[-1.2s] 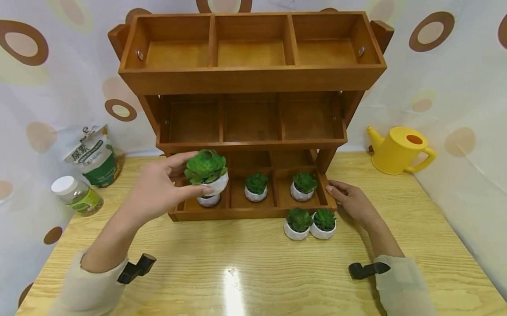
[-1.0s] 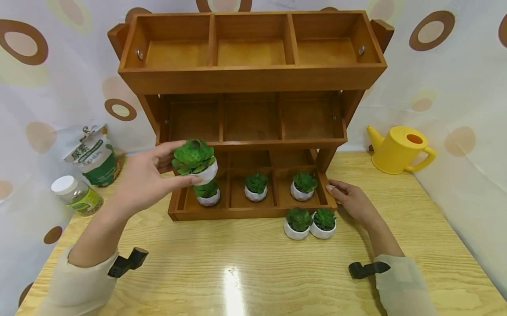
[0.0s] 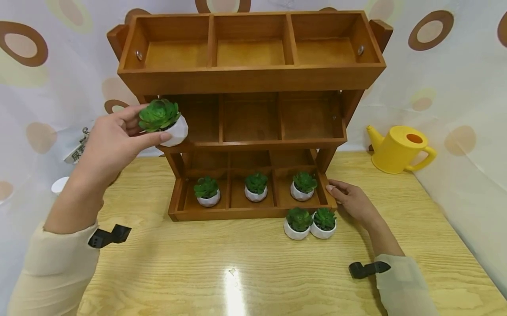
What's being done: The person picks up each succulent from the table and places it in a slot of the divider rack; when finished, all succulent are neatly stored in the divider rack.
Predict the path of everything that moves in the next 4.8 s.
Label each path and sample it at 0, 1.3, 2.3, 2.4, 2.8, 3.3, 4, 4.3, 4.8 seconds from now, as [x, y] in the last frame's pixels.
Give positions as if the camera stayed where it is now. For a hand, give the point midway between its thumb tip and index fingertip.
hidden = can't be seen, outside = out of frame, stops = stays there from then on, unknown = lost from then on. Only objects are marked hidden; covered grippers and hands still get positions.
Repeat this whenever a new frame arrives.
large rosette succulent in white pot: [165, 122] [193, 115] [196, 118] [194, 120] [193, 124] stops
left hand: [173, 120] [205, 114] [205, 119] [205, 120] [206, 122] [204, 122] [217, 143] [236, 164] [271, 202]

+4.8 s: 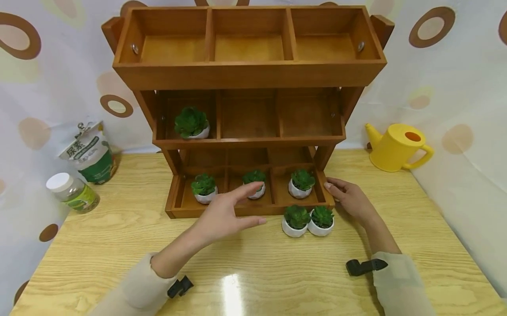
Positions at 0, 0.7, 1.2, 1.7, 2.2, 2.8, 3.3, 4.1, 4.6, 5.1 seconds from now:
round-leaved succulent in white pot: [295, 221] [295, 221] [295, 221] [295, 221] [298, 222] [299, 225] [299, 226] [293, 223] [279, 204] [266, 189]
left hand: [269, 199] [290, 224] [293, 220] [294, 218] [296, 218] [302, 222] [303, 222] [299, 220] [285, 204] [273, 190]

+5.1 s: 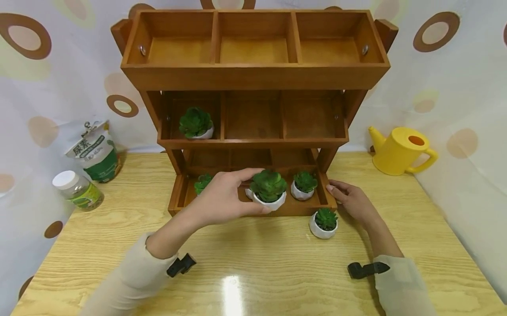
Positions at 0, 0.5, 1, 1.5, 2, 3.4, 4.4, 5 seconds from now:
round-leaved succulent in white pot: [269, 190] [251, 165] [241, 147] [237, 124] [239, 118] [258, 117] [261, 118] [259, 123]
left hand: [275, 191] [259, 168] [249, 150] [246, 130] [248, 124] [264, 115] [266, 121] [270, 122]

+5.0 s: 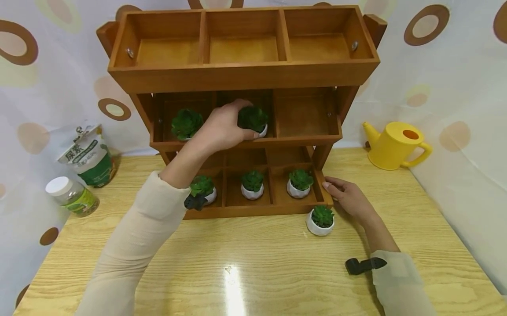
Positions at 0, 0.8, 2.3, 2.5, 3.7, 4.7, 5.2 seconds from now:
left hand: [263, 121] [265, 138] [311, 204] [313, 206] [321, 215] [329, 218] [330, 219]

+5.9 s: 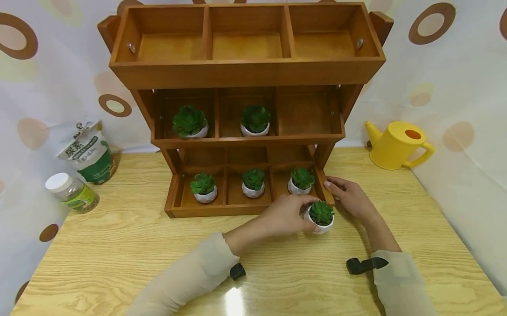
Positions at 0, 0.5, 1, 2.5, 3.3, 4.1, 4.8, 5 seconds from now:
spiky succulent in white pot: [320, 217] [318, 202] [316, 186] [317, 130] [320, 114] [319, 112] [318, 117] [318, 118]
left hand: [324, 212] [321, 198] [320, 183] [320, 130] [324, 113] [323, 112] [321, 117] [322, 117]

